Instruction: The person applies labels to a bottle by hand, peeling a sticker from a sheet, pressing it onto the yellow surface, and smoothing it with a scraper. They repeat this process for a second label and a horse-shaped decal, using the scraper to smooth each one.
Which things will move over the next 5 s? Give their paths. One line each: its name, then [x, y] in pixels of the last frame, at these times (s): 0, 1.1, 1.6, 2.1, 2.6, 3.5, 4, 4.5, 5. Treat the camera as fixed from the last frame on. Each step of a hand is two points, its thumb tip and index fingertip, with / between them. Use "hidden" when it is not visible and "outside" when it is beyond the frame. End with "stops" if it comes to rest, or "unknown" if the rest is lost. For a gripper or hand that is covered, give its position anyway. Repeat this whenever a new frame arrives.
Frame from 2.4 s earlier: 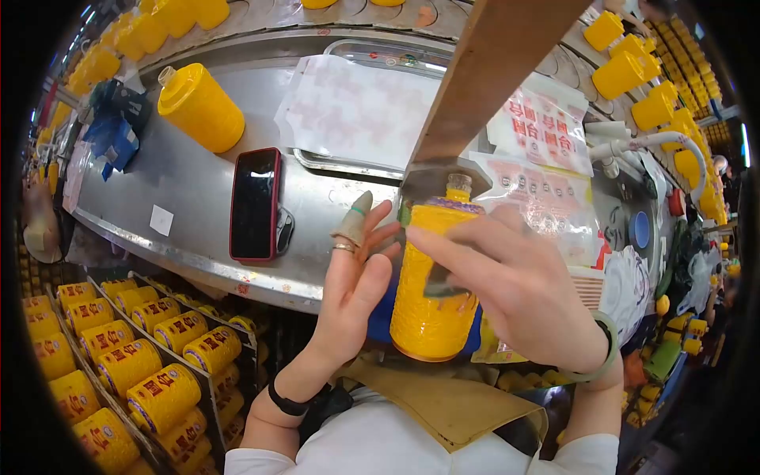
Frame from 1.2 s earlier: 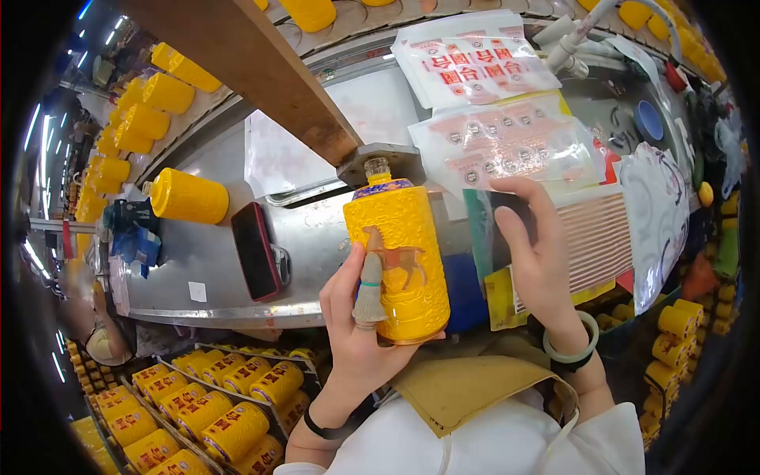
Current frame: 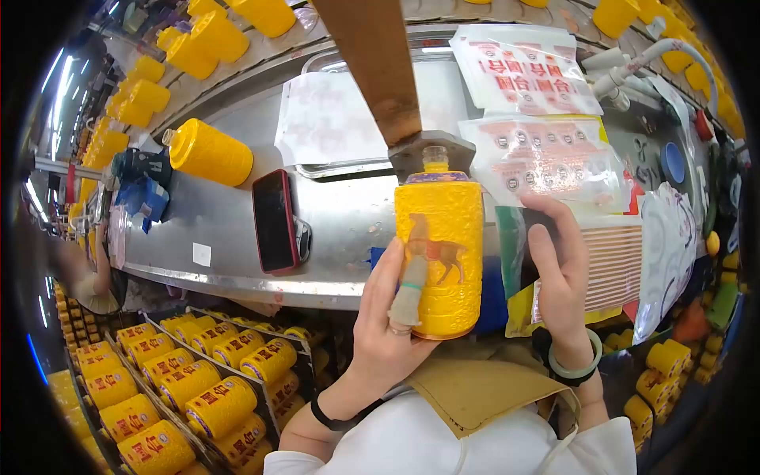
green scraper: [518, 247] [419, 342] [440, 300] [582, 254] hidden hidden hidden hidden hidden
left hand: [451, 312]/[423, 260] [454, 311]/[394, 241] [452, 321]/[379, 246] [456, 326]/[395, 248] [457, 316]/[398, 247] stops
right hand: [533, 231]/[524, 203] [465, 352]/[433, 350] [455, 339]/[432, 345] [571, 269]/[574, 223] [624, 211]/[609, 175] [623, 191]/[616, 164] [678, 194]/[678, 190] [670, 190]/[669, 184] [637, 162]/[636, 158]

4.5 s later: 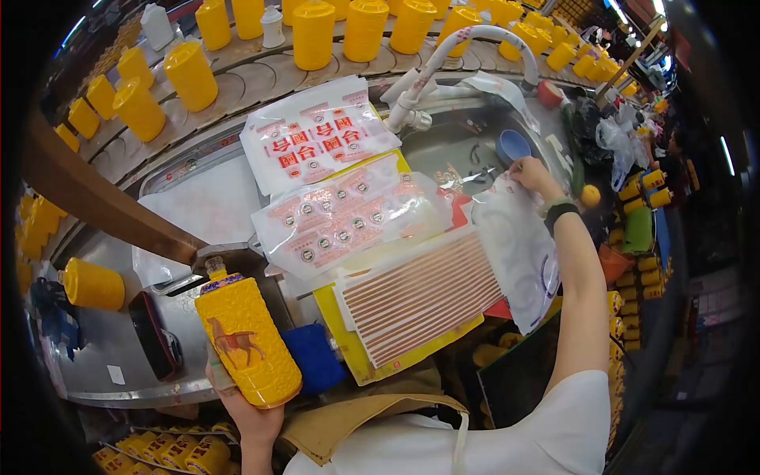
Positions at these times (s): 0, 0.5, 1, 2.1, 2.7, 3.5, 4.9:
green scraper: hidden hidden [448, 176] [301, 372] stops
left hand: [290, 381]/[216, 343] [287, 381]/[220, 342] [282, 374]/[228, 340] [244, 382]/[209, 327] stops
right hand: [513, 176]/[511, 171] [467, 167]/[466, 163] [422, 180]/[433, 178] [268, 375]/[281, 359] stops

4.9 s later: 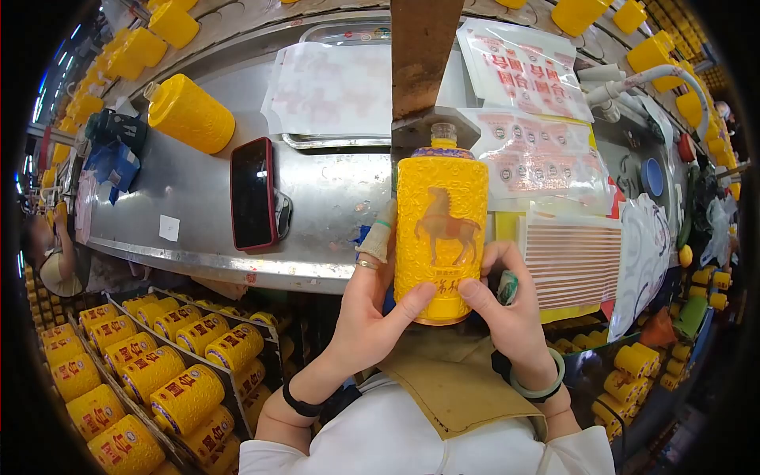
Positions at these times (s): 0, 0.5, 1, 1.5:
green scraper: [507, 287] [506, 287] [503, 267] [447, 258]
left hand: [430, 286]/[396, 207] [431, 287]/[395, 206] [451, 294]/[399, 210] [452, 292]/[393, 212]
right hand: [457, 285]/[480, 266] [455, 287]/[480, 264] [509, 274]/[517, 227] [478, 271]/[447, 232]

